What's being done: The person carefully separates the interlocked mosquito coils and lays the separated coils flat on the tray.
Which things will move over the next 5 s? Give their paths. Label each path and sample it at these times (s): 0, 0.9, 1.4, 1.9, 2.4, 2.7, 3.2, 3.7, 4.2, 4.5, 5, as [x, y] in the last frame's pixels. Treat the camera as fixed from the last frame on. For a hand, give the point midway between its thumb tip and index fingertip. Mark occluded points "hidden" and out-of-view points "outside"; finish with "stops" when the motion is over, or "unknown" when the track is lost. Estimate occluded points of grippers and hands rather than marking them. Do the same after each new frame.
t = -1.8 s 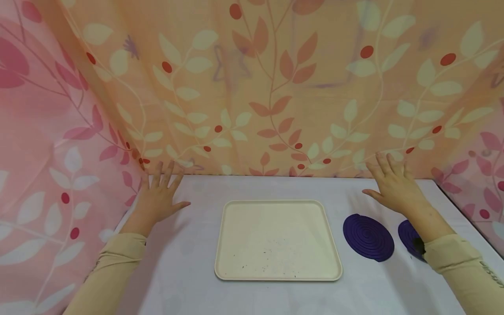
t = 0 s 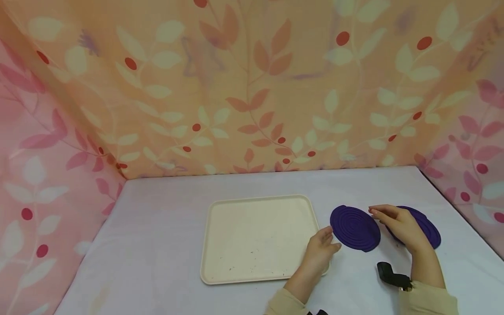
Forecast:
purple spiral mosquito coil: [355, 227] [356, 228] [358, 228] [361, 221] [349, 225] [345, 223] [317, 210] [275, 184] [260, 190] stops
purple spiral mosquito coil: [355, 227] [356, 228] [358, 228] [361, 221] [349, 225] [345, 223] [317, 210] [275, 184] [260, 190] stops
left hand: [338, 239] [341, 243] [342, 242] [342, 241] [339, 240] [335, 236] [307, 214] [266, 188] [248, 193] stops
right hand: [372, 211] [372, 216] [371, 214] [374, 207] [362, 210] [357, 210] [331, 197] [292, 176] [278, 187] [278, 191] [281, 193]

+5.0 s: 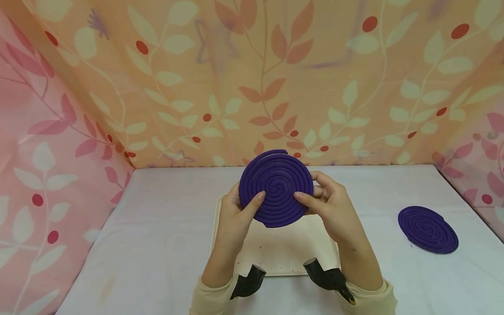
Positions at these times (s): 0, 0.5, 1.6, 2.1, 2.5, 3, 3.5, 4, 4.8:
purple spiral mosquito coil: [276, 188] [285, 185] [287, 186] [285, 187] [285, 188] stops
purple spiral mosquito coil: [276, 188] [285, 185] [287, 186] [287, 188] stops
right hand: [295, 189] [306, 183] [311, 179] [313, 179] [312, 181] [313, 181] [313, 181] [311, 183] [310, 184]

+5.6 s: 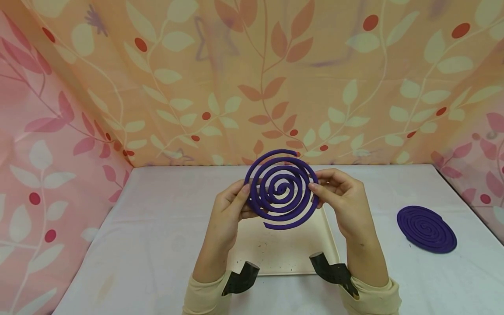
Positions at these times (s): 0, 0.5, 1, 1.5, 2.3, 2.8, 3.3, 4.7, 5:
purple spiral mosquito coil: [279, 187] [279, 191] [276, 191] [274, 191] [268, 197] [266, 207] [267, 208] [268, 204] [268, 203]
purple spiral mosquito coil: [283, 191] [283, 192] [279, 191] [277, 192] [274, 198] [272, 208] stops
left hand: [254, 185] [254, 188] [253, 187] [255, 187] [251, 195] [250, 209] stops
right hand: [310, 182] [308, 182] [301, 183] [298, 183] [290, 190] [288, 199] stops

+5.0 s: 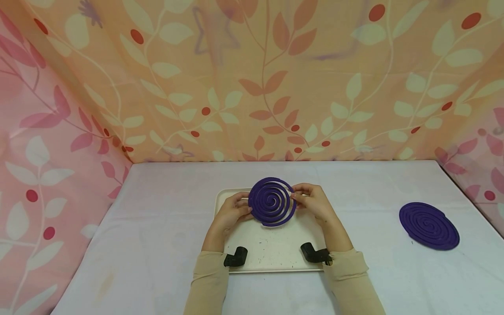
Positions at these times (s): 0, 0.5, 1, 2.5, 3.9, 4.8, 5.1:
purple spiral mosquito coil: [269, 200] [270, 201] [270, 200] [252, 201] [251, 207] stops
purple spiral mosquito coil: [274, 202] [276, 202] [276, 201] [296, 201] stops
left hand: [252, 205] [252, 206] [255, 205] [234, 206] [247, 197] [347, 228] [365, 234]
right hand: [291, 195] [293, 194] [292, 193] [312, 191] [332, 188] [387, 205] [399, 210]

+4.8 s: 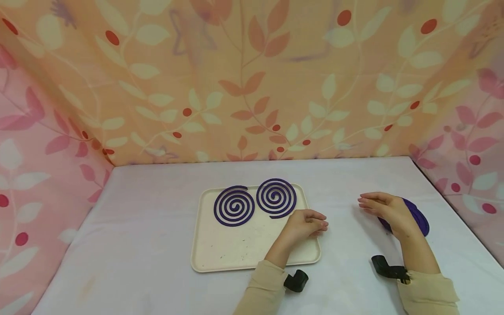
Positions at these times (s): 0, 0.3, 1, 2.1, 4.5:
interlocked pair of purple mosquito coils: [413, 216] [413, 216] [413, 216] [413, 216] [391, 223]
left hand: [326, 223] [343, 228] [371, 234] [381, 228] [381, 231]
right hand: [363, 199] [374, 203] [416, 211] [436, 220] unknown

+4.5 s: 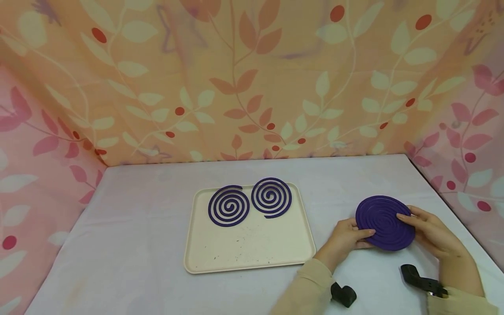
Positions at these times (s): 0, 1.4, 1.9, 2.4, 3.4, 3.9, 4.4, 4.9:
interlocked pair of purple mosquito coils: [385, 222] [349, 204] [329, 222] [304, 230] [268, 225] [270, 223] stops
left hand: [376, 230] [341, 219] [314, 231] [292, 225] [261, 220] stops

